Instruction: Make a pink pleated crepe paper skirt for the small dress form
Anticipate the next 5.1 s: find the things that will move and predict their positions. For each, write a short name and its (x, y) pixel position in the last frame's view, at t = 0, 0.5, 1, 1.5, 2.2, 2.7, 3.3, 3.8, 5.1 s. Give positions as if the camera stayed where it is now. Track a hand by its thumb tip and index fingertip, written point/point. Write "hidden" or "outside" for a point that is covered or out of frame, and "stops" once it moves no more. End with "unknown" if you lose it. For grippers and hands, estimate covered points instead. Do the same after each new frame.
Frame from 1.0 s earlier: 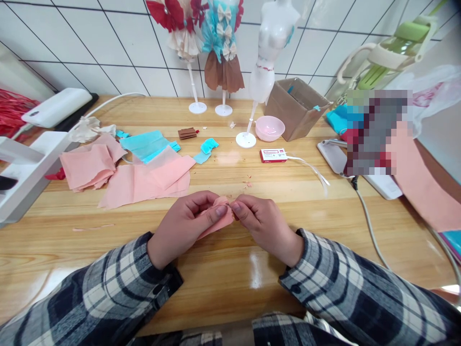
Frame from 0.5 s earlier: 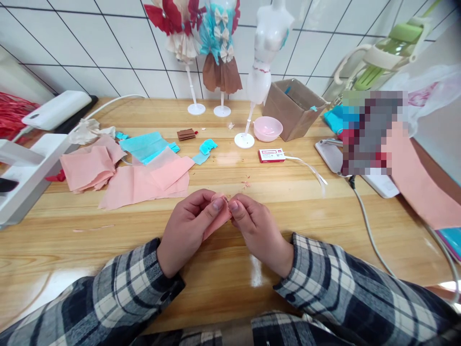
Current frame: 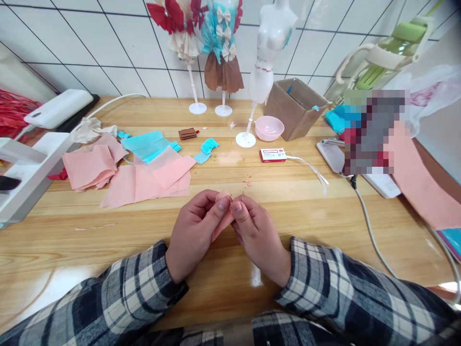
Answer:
pink crepe paper strip: (224, 221) (223, 224) (217, 219) (218, 217) (217, 218) (216, 218) (210, 219) (215, 221) (225, 228)
left hand: (227, 202)/(228, 204) (228, 203)/(226, 208) (224, 202)/(222, 206) (228, 205)/(223, 207) (226, 207)/(223, 210) (225, 206)/(223, 211) (220, 207)/(216, 213) (224, 205)/(221, 212) (233, 208)/(229, 216)

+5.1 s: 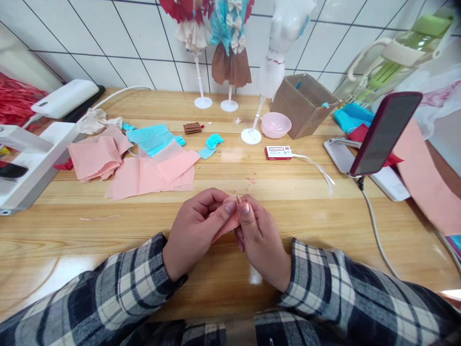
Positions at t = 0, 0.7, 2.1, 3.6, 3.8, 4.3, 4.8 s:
pink crepe paper strip: (229, 223) (226, 224) (217, 221) (210, 235) (210, 239) stops
small black thread snips: (238, 200) (236, 200) (231, 206) (226, 218) (227, 220) (230, 224) (229, 227)
left hand: (239, 204)/(234, 211) (239, 203)/(232, 212) (230, 207)/(226, 214) (227, 225)/(220, 230) (229, 232)/(219, 236) stops
right hand: (239, 203)/(233, 222) (239, 203)/(234, 224) (233, 204)/(238, 224) (227, 214)/(239, 234) (227, 217)/(242, 237) (227, 220)/(247, 239) (227, 226)/(253, 238)

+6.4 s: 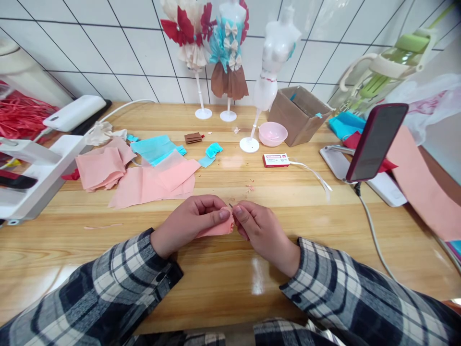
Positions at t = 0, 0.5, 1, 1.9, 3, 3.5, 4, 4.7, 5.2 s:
pink crepe paper strip: (219, 227) (185, 184) (191, 175) (223, 185) (209, 192) (218, 198) (224, 200) (222, 178) (217, 184)
small black thread snips: (231, 206) (234, 207) (246, 198) (277, 176) stops
left hand: (231, 213)/(228, 219) (190, 179)/(192, 173) (196, 177)/(192, 168) (221, 185)/(215, 159) (205, 181)/(215, 169) (226, 205)/(219, 169) (226, 197)/(216, 174) (195, 176)/(193, 174) (202, 181)/(199, 174)
right hand: (232, 207)/(241, 230) (227, 227)/(229, 213) (238, 180)/(243, 164) (230, 184)/(228, 184) (209, 208)/(212, 178) (227, 191)/(218, 191) (233, 189)/(227, 193) (253, 173)/(246, 176) (249, 175)/(242, 177)

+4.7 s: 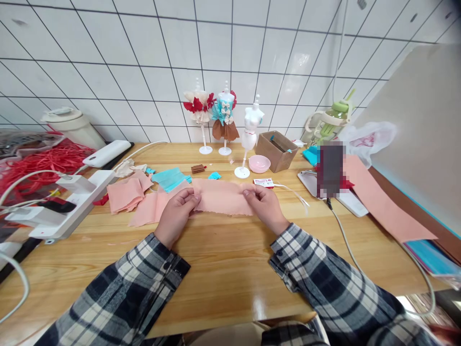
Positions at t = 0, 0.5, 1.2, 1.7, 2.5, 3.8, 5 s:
pink crepe paper strip: (223, 198) (219, 202) (226, 194) (226, 194) (226, 194) (222, 210) (224, 210)
left hand: (203, 196)/(201, 196) (208, 200)/(206, 195) (200, 192)/(195, 194) (201, 193)/(195, 194) (200, 193)/(195, 194) (200, 195)/(200, 201) (229, 212)/(232, 212)
right hand: (245, 193)/(241, 196) (242, 195)/(238, 197) (250, 187)/(250, 194) (251, 187)/(251, 194) (251, 187)/(252, 194) (245, 195)/(243, 186) (282, 174)/(277, 176)

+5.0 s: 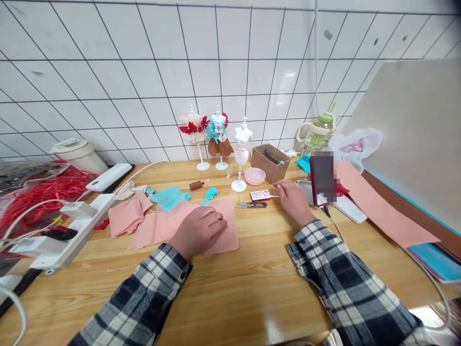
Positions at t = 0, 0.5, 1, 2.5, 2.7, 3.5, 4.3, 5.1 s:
pink crepe paper strip: (224, 225) (225, 210) stops
white double-sided tape strip: (275, 196) (275, 198) (275, 200) (286, 216) (291, 220) (281, 215) (285, 209) (281, 202)
left hand: (228, 228)/(231, 228) (282, 206)/(274, 188) (275, 209)/(271, 189) (282, 211)/(279, 213) (281, 209)/(279, 211) (284, 218)/(284, 217) (279, 203)/(279, 198) (274, 203)/(275, 208)
right hand: (279, 185)/(274, 186) (277, 194)/(278, 196) (281, 197)/(277, 194) (286, 216)/(288, 221) (287, 215)/(289, 219) (286, 214)/(286, 218) (286, 206)/(285, 211) (294, 191)/(288, 192)

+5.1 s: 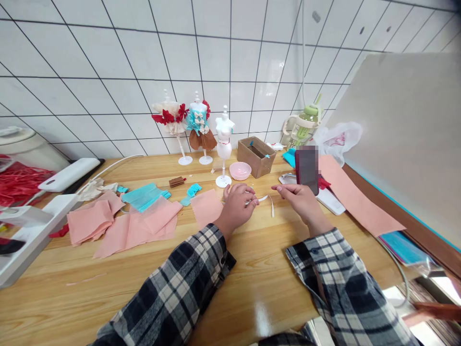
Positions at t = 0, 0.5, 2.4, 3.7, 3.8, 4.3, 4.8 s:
white double-sided tape strip: (264, 199) (258, 202) (274, 201) stops
left hand: (257, 201)/(258, 205) (259, 204)/(261, 207) (215, 233)/(217, 229) (196, 221)/(201, 229) (197, 221)/(200, 230) (190, 216)/(195, 225) (184, 213)/(187, 223)
right hand: (276, 188)/(271, 188) (262, 203)/(262, 203) (288, 194)/(303, 159) (221, 231)/(197, 222) (222, 232)/(197, 223) (208, 240)/(192, 217) (204, 236)/(194, 215)

